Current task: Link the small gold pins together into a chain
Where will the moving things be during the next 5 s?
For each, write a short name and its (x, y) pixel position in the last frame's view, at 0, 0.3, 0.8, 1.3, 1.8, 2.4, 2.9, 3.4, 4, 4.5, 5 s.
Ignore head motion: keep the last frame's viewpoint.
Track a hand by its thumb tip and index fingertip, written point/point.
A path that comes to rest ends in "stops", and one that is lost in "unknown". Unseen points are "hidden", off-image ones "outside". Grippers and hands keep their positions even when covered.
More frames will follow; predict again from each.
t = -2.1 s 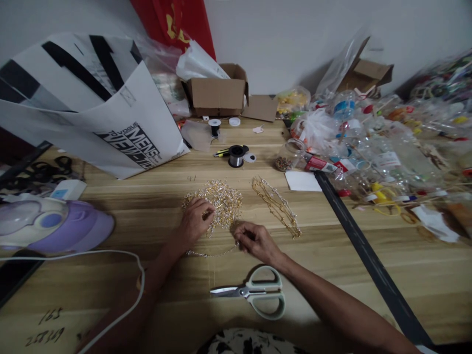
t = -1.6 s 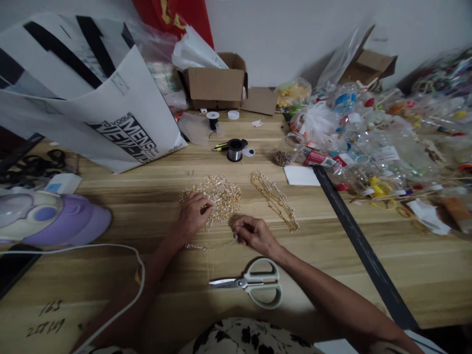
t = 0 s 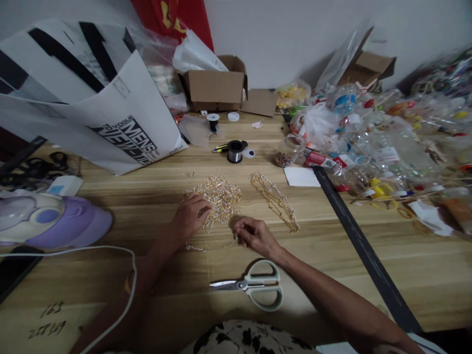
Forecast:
small gold pin: hidden hidden hidden (212, 215) (224, 222) (226, 224) (226, 223) (226, 223) (229, 228) stops
left hand: (211, 209)/(211, 214) (207, 230)/(205, 235) (208, 224)/(205, 231) (211, 218)/(209, 220) (220, 223)/(222, 222) (221, 225)/(223, 226) (222, 228)/(224, 224) (222, 224)/(222, 223) (229, 229)/(228, 228) (232, 230)/(229, 224) (234, 235)/(230, 229)

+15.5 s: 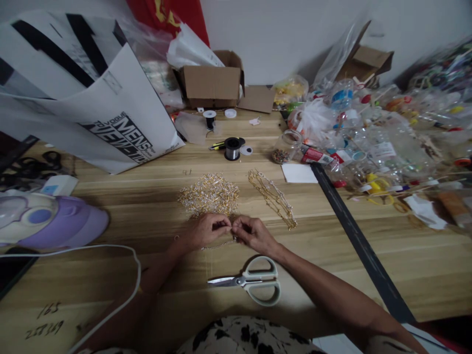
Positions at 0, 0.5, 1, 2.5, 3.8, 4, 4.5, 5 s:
right hand: (231, 228)/(234, 234) (231, 229)/(234, 233) (234, 235)/(233, 238) (240, 236)/(239, 240) (241, 225)/(237, 220) (241, 227)/(239, 225) (238, 232)/(237, 231) (238, 231)/(236, 232)

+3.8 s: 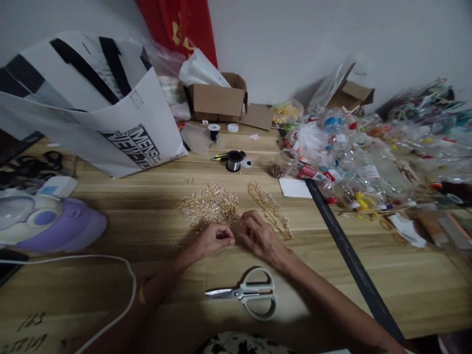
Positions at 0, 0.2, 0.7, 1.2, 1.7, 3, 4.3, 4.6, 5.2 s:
right hand: (242, 235)/(238, 230) (242, 238)/(240, 236) (239, 243)/(238, 241) (239, 241)/(236, 242) (240, 239)/(237, 241) (237, 243)/(235, 243) (235, 242)/(233, 234) stops

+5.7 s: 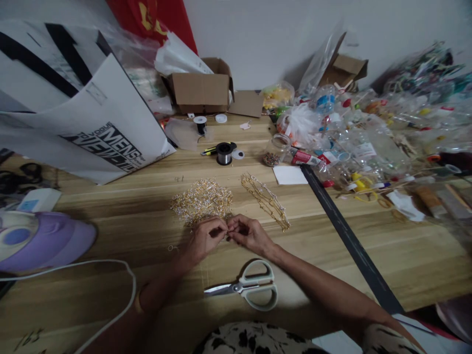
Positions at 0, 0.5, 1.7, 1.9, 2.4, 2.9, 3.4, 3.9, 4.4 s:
left hand: (229, 229)/(227, 237) (229, 229)/(229, 237) (229, 228)/(229, 235) (229, 228)/(228, 234) (226, 226)/(225, 228) (226, 225)/(222, 227) (227, 226)/(224, 228) (229, 229)/(225, 230) (227, 231)/(227, 232)
right hand: (227, 236)/(229, 229) (228, 231)/(226, 227) (229, 230)/(229, 233) (228, 230)/(229, 233) (230, 230)/(230, 234) (230, 230)/(230, 235) (231, 227)/(232, 231) (234, 234)/(229, 234) (232, 239)/(226, 236)

